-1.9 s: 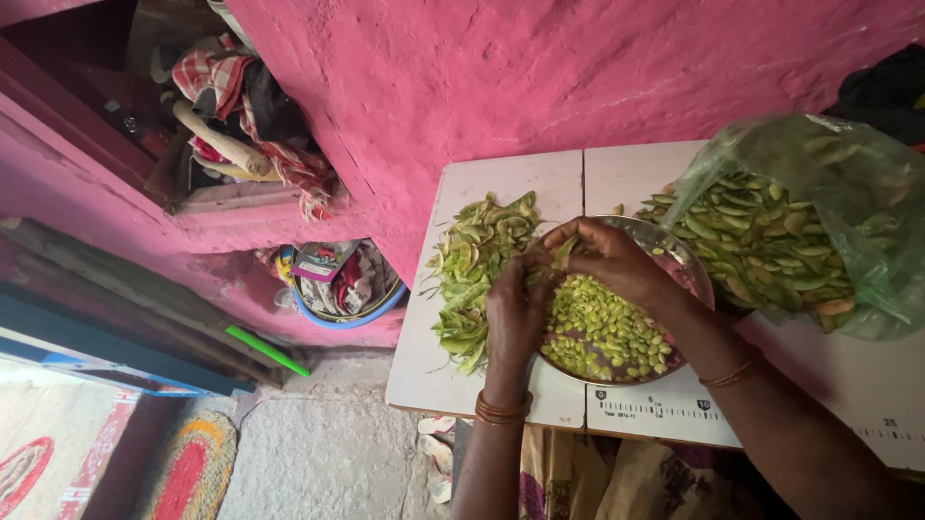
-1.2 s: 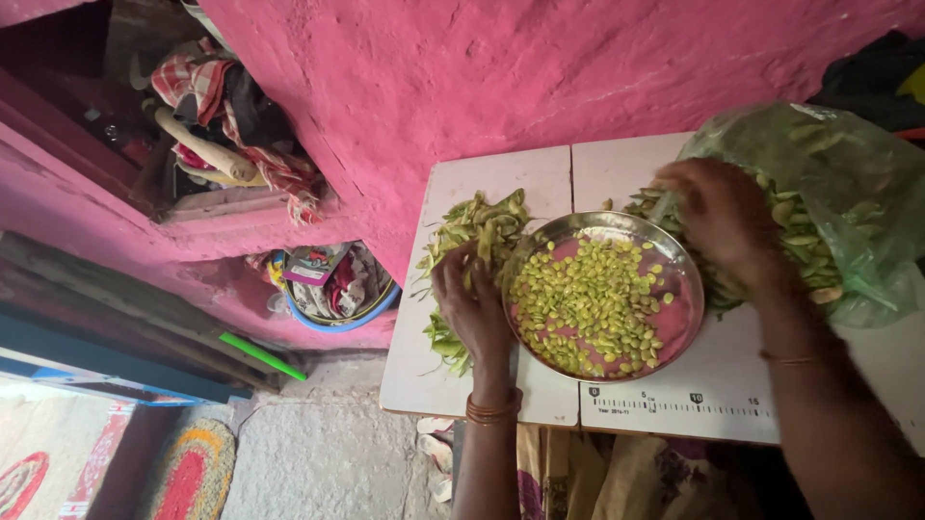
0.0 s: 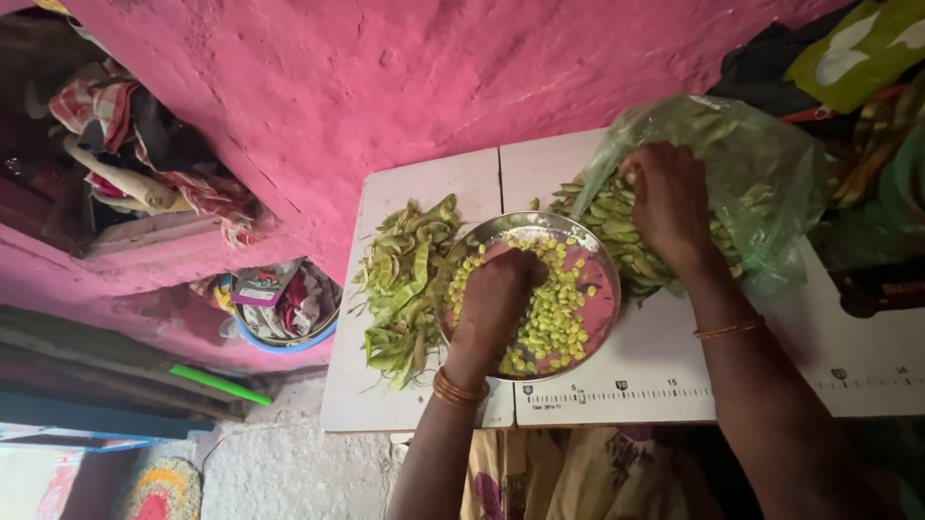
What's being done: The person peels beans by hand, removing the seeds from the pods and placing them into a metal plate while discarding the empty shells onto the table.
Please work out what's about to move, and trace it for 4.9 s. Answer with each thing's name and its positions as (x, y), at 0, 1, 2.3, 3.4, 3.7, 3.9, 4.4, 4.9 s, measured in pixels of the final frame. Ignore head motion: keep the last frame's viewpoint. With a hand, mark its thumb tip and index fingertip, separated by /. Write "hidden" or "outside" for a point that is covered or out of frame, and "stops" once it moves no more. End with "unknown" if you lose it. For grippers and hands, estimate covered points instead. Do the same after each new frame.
green bean pod: hidden (554, 224) (546, 237) (563, 289) (540, 247) (510, 273) (505, 274) (554, 208)
left hand: (533, 273)/(537, 280) (481, 292)/(493, 282) (504, 268)/(509, 262) (416, 296)/(401, 283) (457, 287)/(456, 276) (494, 281)/(488, 269) (496, 287)/(492, 281) (434, 307)/(436, 305)
right hand: (639, 174)/(627, 170) (531, 231)/(539, 223) (528, 248)/(527, 251) (565, 306)/(550, 297) (541, 267)/(514, 236) (519, 284)/(498, 265) (511, 291)/(505, 284) (567, 187)/(558, 187)

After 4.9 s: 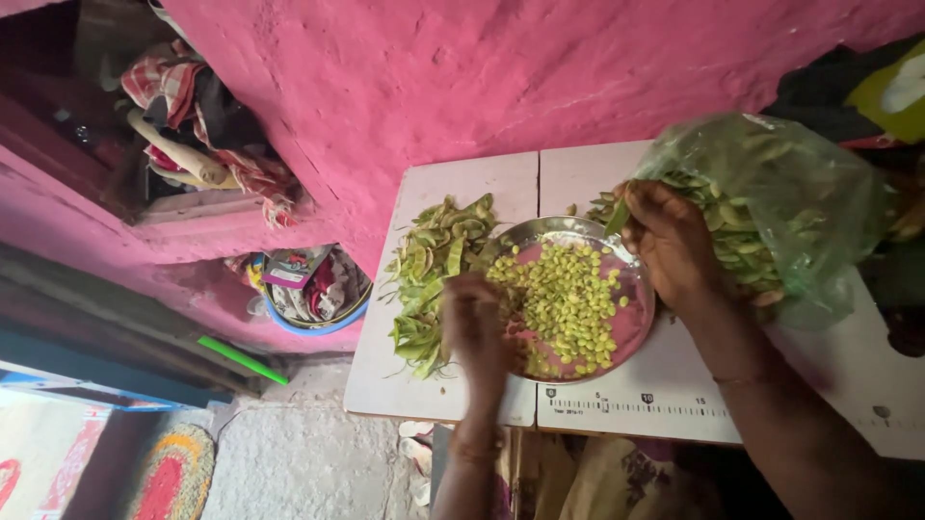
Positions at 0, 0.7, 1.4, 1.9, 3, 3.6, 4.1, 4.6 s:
green bean pod: (617, 217) (549, 271) (555, 261) (557, 260) (555, 256) (555, 257) hidden hidden
left hand: (488, 299)/(491, 297) (545, 279)/(537, 265) (541, 275)/(544, 266) (556, 271)/(552, 269) (543, 264)/(543, 259) (529, 267)/(534, 258) (442, 266)/(439, 259) (475, 260)/(462, 246)
right hand: (634, 197)/(624, 197) (559, 284)/(542, 265) (563, 279)/(546, 275) (567, 254)/(556, 264) (562, 262)/(550, 260) (569, 257)/(553, 251) (696, 219)/(689, 211) (706, 234)/(721, 217)

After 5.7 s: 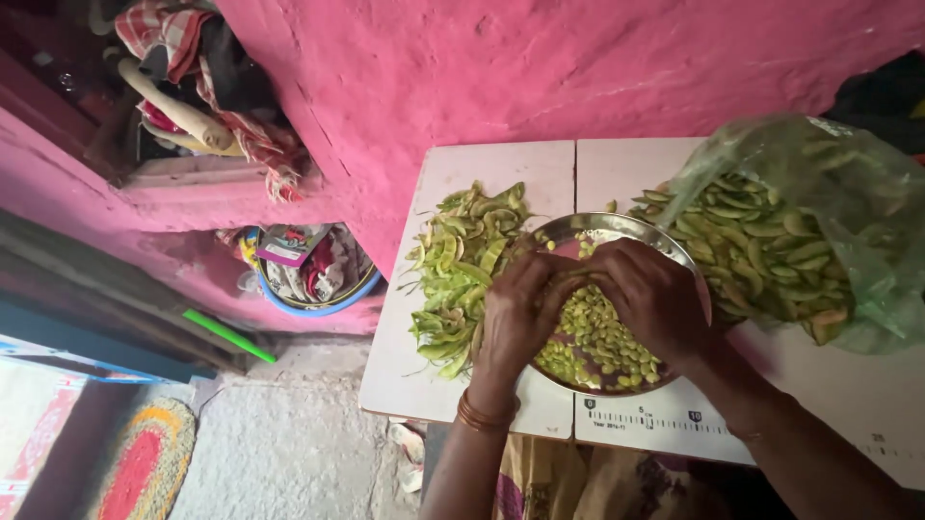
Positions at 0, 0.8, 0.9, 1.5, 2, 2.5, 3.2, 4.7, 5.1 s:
green bean pod: (581, 270) (582, 278) (577, 275) (587, 262) (584, 273) (581, 274) (578, 266) (513, 239) hidden
left hand: (576, 276)/(566, 265) (563, 275)/(570, 260) (563, 277)/(569, 260) (528, 244)/(532, 239) (575, 272)/(572, 270) (563, 273)/(576, 259) (579, 275)/(572, 262) (490, 248)/(491, 238) (491, 244)/(485, 225)
right hand: (593, 278)/(594, 264) (585, 292)/(574, 282) (589, 282)/(577, 272) (605, 267)/(591, 260) (588, 283)/(578, 261) (594, 279)/(583, 277) (587, 277)/(588, 284) (673, 230)/(660, 222) (701, 224)/(709, 217)

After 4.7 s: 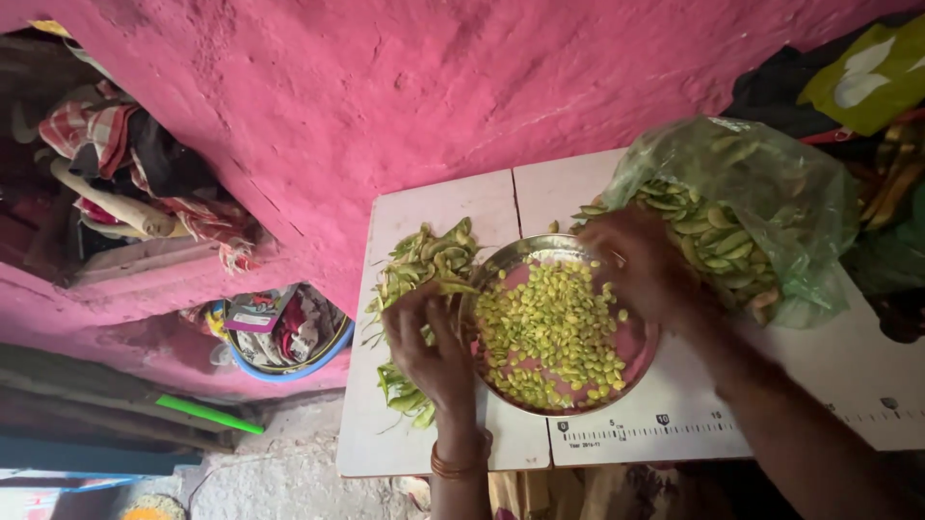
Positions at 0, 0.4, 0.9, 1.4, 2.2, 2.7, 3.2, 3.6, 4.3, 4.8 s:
green bean pod: hidden hidden (582, 237) (522, 314) (518, 304) (569, 251) (526, 303) (525, 300) (527, 307) (528, 300)
left hand: (431, 300)/(431, 289) (434, 294)/(425, 276) (471, 299)/(465, 286) (521, 327)/(511, 314) (506, 311)/(503, 305) (478, 306)/(489, 300) (484, 304)/(487, 293) (514, 318)/(515, 306) (515, 314)/(518, 300) (506, 312)/(514, 304)
right hand: (602, 249)/(588, 244) (630, 235)/(635, 227) (588, 243)/(583, 229) (536, 310)/(524, 303) (537, 321)/(525, 311) (577, 248)/(565, 266) (539, 300)/(528, 294) (540, 303)/(533, 295) (539, 302)/(525, 302) (541, 301)/(528, 293)

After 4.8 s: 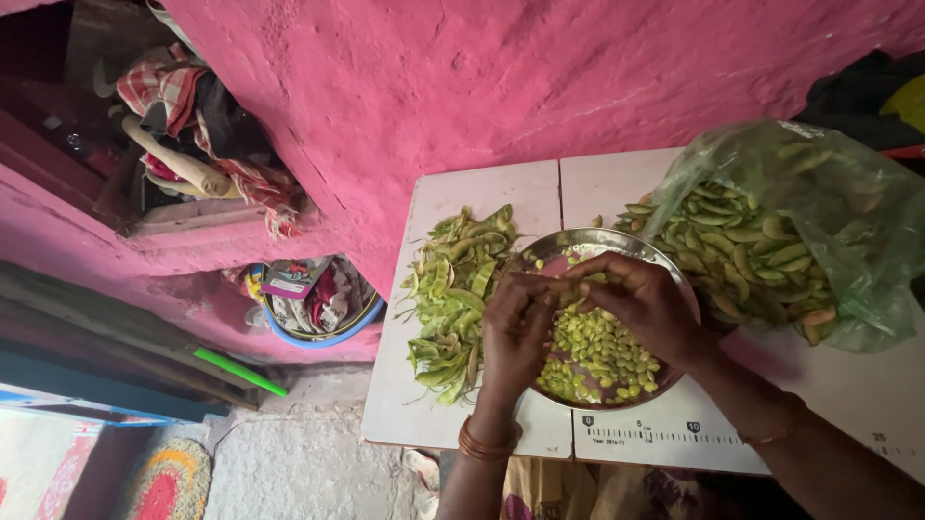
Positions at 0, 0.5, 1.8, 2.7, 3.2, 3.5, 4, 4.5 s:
green bean pod: (572, 285) (601, 270) (555, 286) (531, 274) hidden hidden hidden hidden
green bean pod: hidden hidden hidden hidden hidden hidden (682, 205) (574, 299)
left hand: (550, 294)/(559, 287) (529, 285)/(547, 277) (568, 304)/(555, 261) (516, 286)/(519, 271) (467, 274)/(470, 264) (473, 276)/(476, 266) (508, 282)/(516, 272) (563, 307)/(556, 297)
right hand: (585, 288)/(572, 278) (599, 272)/(583, 263) (583, 287)/(575, 274) (599, 288)/(588, 273) (705, 221)/(690, 209) (721, 221)/(705, 213) (690, 193)/(682, 198) (584, 309)/(575, 292)

